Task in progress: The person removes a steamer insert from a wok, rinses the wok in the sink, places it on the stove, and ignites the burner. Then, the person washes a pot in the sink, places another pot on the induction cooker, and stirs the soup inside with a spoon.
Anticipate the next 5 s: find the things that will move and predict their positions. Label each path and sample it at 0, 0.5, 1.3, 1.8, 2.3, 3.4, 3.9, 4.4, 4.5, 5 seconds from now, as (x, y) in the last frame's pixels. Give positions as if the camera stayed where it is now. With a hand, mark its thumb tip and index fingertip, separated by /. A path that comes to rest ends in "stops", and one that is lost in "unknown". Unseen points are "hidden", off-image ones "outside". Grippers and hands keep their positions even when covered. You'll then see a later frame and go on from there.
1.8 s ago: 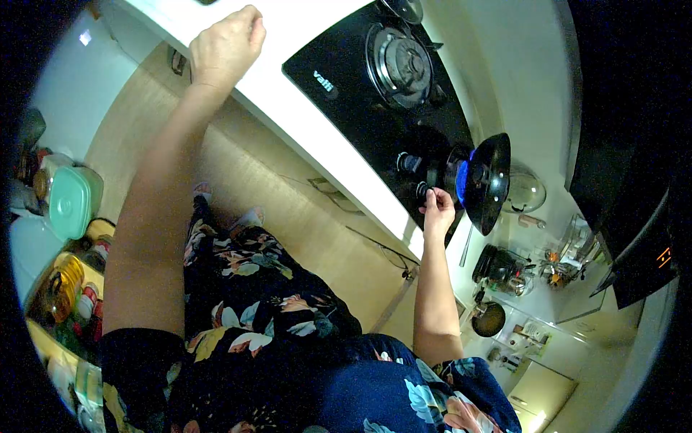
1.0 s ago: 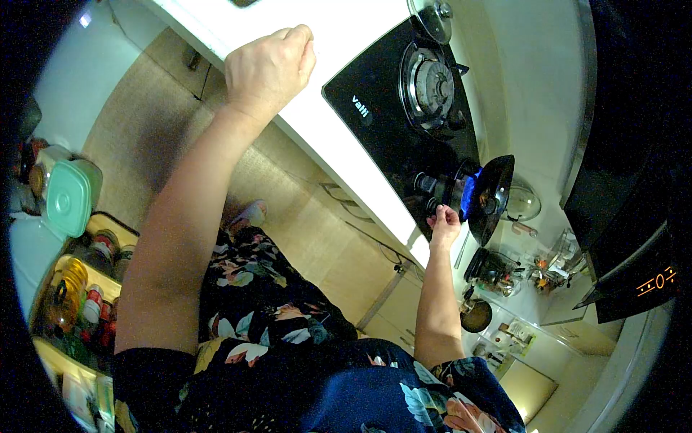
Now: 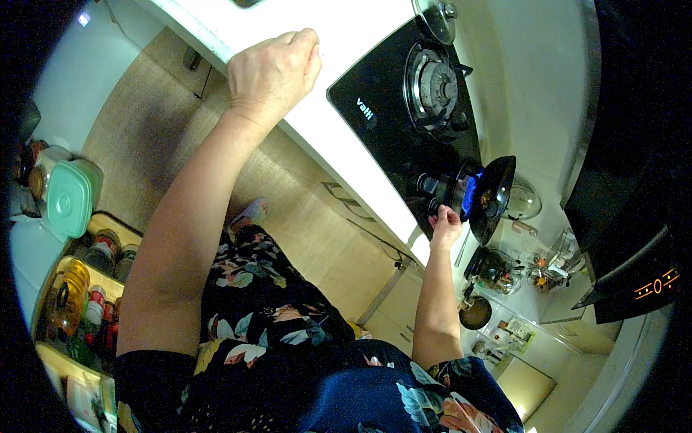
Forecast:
left hand: (315, 48)/(307, 48) (317, 44)/(310, 47) (314, 46)/(307, 48) (323, 54)/(319, 49) (354, 95)/(340, 89) (401, 309)/(396, 307) (482, 363)/(477, 366) (475, 369)/(472, 373) (476, 367)/(473, 371) (473, 314)/(477, 310)
right hand: (443, 205)/(442, 208) (443, 206)/(443, 208) (443, 205)/(442, 208) (419, 268)/(417, 271) (350, 305)/(344, 310) (370, 348)/(365, 347) (395, 344)/(392, 342) (398, 349)/(396, 348) (401, 349)/(398, 348) (412, 345)/(410, 344)

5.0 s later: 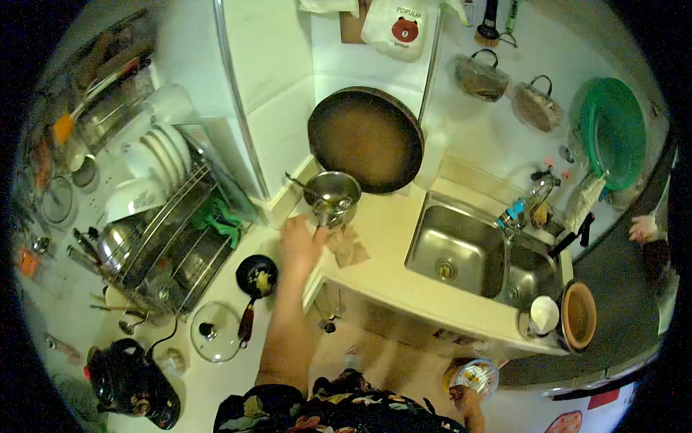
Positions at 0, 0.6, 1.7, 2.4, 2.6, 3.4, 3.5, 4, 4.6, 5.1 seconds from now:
small steel saucepan with black handle: (332, 198) (345, 188) (469, 254) (465, 264) (467, 268) (476, 262) (480, 258) stops
steel ladle: (321, 196) (328, 184) (460, 255) (453, 254) (452, 253) (452, 270) (476, 267) (460, 289) (460, 277) (457, 266)
left hand: (322, 230)/(303, 217) (336, 226)/(338, 232) (446, 266)/(437, 269) (436, 273)/(429, 271) (432, 278)/(423, 275) (439, 266)/(436, 261) (457, 256)/(453, 255) (471, 267)/(469, 267) (459, 263)/(461, 255) (459, 243)/(466, 253)
right hand: (454, 391)/(454, 390) (487, 311)/(488, 309) (512, 235)/(513, 239) (458, 259)/(462, 249) (453, 258)/(454, 247) (456, 265)/(457, 267) (479, 261)/(478, 258) (470, 278)/(469, 270) (478, 270)/(471, 269) (529, 228)/(531, 226)

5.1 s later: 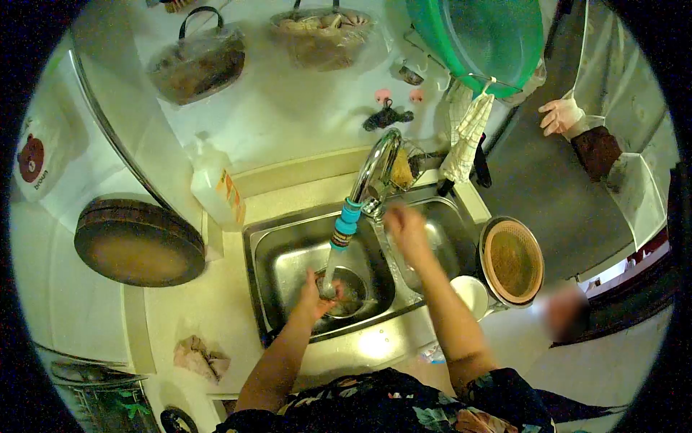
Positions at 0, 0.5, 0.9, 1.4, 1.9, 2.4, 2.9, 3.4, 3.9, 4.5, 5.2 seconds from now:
steel ladle: (329, 290) (334, 294) (331, 292) (330, 282) (332, 279) (332, 277) (341, 264) (322, 284) (319, 286) (316, 265) (325, 274)
yellow dish scrubber: (402, 169) (408, 143) (355, 265) (337, 294) (340, 289) (345, 295) (343, 286) (346, 275) (324, 278) (325, 275) (343, 266)
left hand: (312, 270)/(328, 274) (320, 264)/(335, 266) (318, 260)/(333, 261) (317, 263)/(330, 263) (315, 260)/(335, 260) (314, 259)/(335, 261) (309, 257)/(324, 266) (312, 266)/(316, 275) (321, 275)/(327, 271) (312, 267)/(329, 264) (320, 272)/(325, 269)
right hand: (388, 217)/(392, 209) (417, 147)/(422, 145) (359, 268)/(362, 249) (327, 283)/(330, 276) (335, 283)/(337, 271) (332, 281)/(332, 276) (344, 276)/(340, 273) (350, 267)/(355, 259) (325, 279)/(327, 266) (325, 279)/(328, 266) (339, 260)/(344, 252)

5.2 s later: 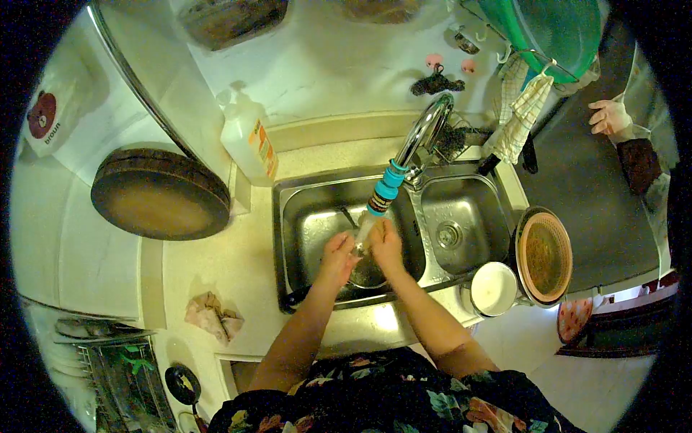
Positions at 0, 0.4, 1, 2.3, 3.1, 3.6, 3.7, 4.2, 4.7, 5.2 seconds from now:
steel ladle: (356, 239) (340, 254) (340, 262) (314, 264) (347, 237) (357, 240) (356, 241) (347, 253) (238, 331) hidden
yellow dish scrubber: (375, 233) (356, 246) (370, 237) (381, 228) (373, 249) (387, 242) (382, 245) (377, 239) hidden hidden
left hand: (351, 237)/(355, 234) (330, 237)/(337, 245) (339, 237)/(337, 245) (313, 232)/(311, 251) (349, 207)/(353, 225) (363, 228)/(363, 225) (357, 219)/(358, 224) (335, 246)/(339, 241) (217, 325)/(231, 320) unknown
right hand: (373, 226)/(378, 219) (361, 251)/(355, 243) (372, 243)/(371, 237) (385, 232)/(386, 222) (369, 256)/(370, 236) (390, 246)/(384, 232) (383, 247)/(378, 234) (375, 247)/(373, 232) (348, 238)/(339, 238) (301, 278)/(297, 276)

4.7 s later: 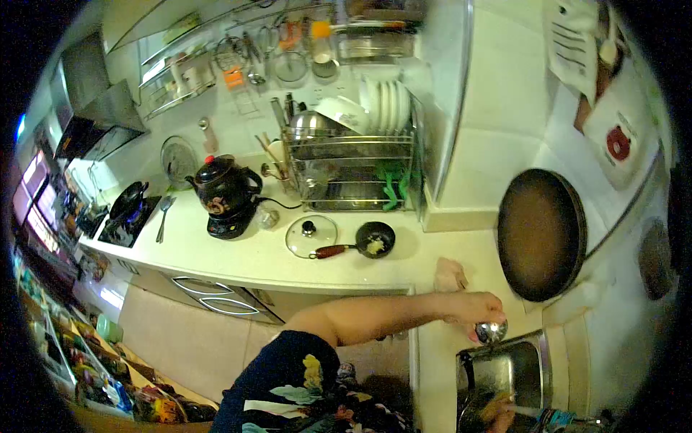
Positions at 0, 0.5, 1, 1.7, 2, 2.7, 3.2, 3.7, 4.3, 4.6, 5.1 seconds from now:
steel ladle: (490, 331) (249, 129) (233, 122) (227, 115) (253, 137) (275, 138) (270, 137) (271, 143) (272, 151) (272, 151) hidden
yellow dish scrubber: hidden hidden hidden hidden hidden hidden hidden hidden (484, 428) (497, 417) (473, 409)
left hand: (505, 318)/(496, 325) (219, 92)/(227, 102) (206, 101)/(212, 108) (202, 90)/(203, 103) (232, 115)/(236, 127) (264, 115)/(254, 127) (256, 110)/(253, 125) unknown
right hand: (515, 398)/(512, 391) (486, 366)/(484, 361) (475, 361)/(474, 357) (475, 365)/(474, 361) (476, 366)/(475, 362) (478, 381)/(477, 377) (479, 393)/(479, 388) unknown

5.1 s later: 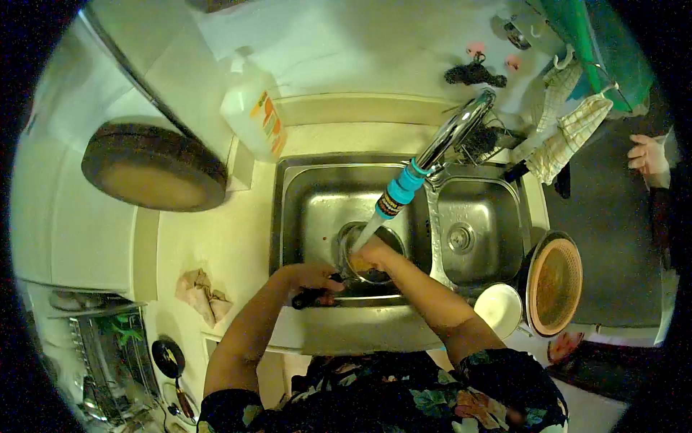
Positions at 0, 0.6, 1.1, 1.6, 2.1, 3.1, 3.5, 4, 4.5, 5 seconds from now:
small steel saucepan with black handle: (370, 252) (363, 242) (362, 231) (359, 221) (353, 218) (357, 215) (362, 222) (348, 211) (352, 229) (350, 209)
yellow dish scrubber: (361, 262) hidden hidden hidden hidden (357, 239) (361, 244) (368, 253) (371, 190) (387, 229)
left hand: (342, 288)/(338, 289) (348, 289)/(354, 272) (346, 287)/(353, 266) (345, 286)/(351, 264) (345, 286)/(350, 262) (347, 289)/(351, 261) (348, 288)/(352, 262) (349, 276)/(346, 251) (331, 295)/(335, 265) (341, 245)/(344, 257)
right hand: (352, 254)/(351, 250) (378, 238)/(379, 230) (376, 230)/(378, 224) (357, 216)/(357, 208) (348, 204)/(347, 197) (352, 238)/(346, 234) (371, 223)/(364, 213) (367, 262)/(368, 243) (374, 200)/(375, 191) (385, 232)/(394, 219)

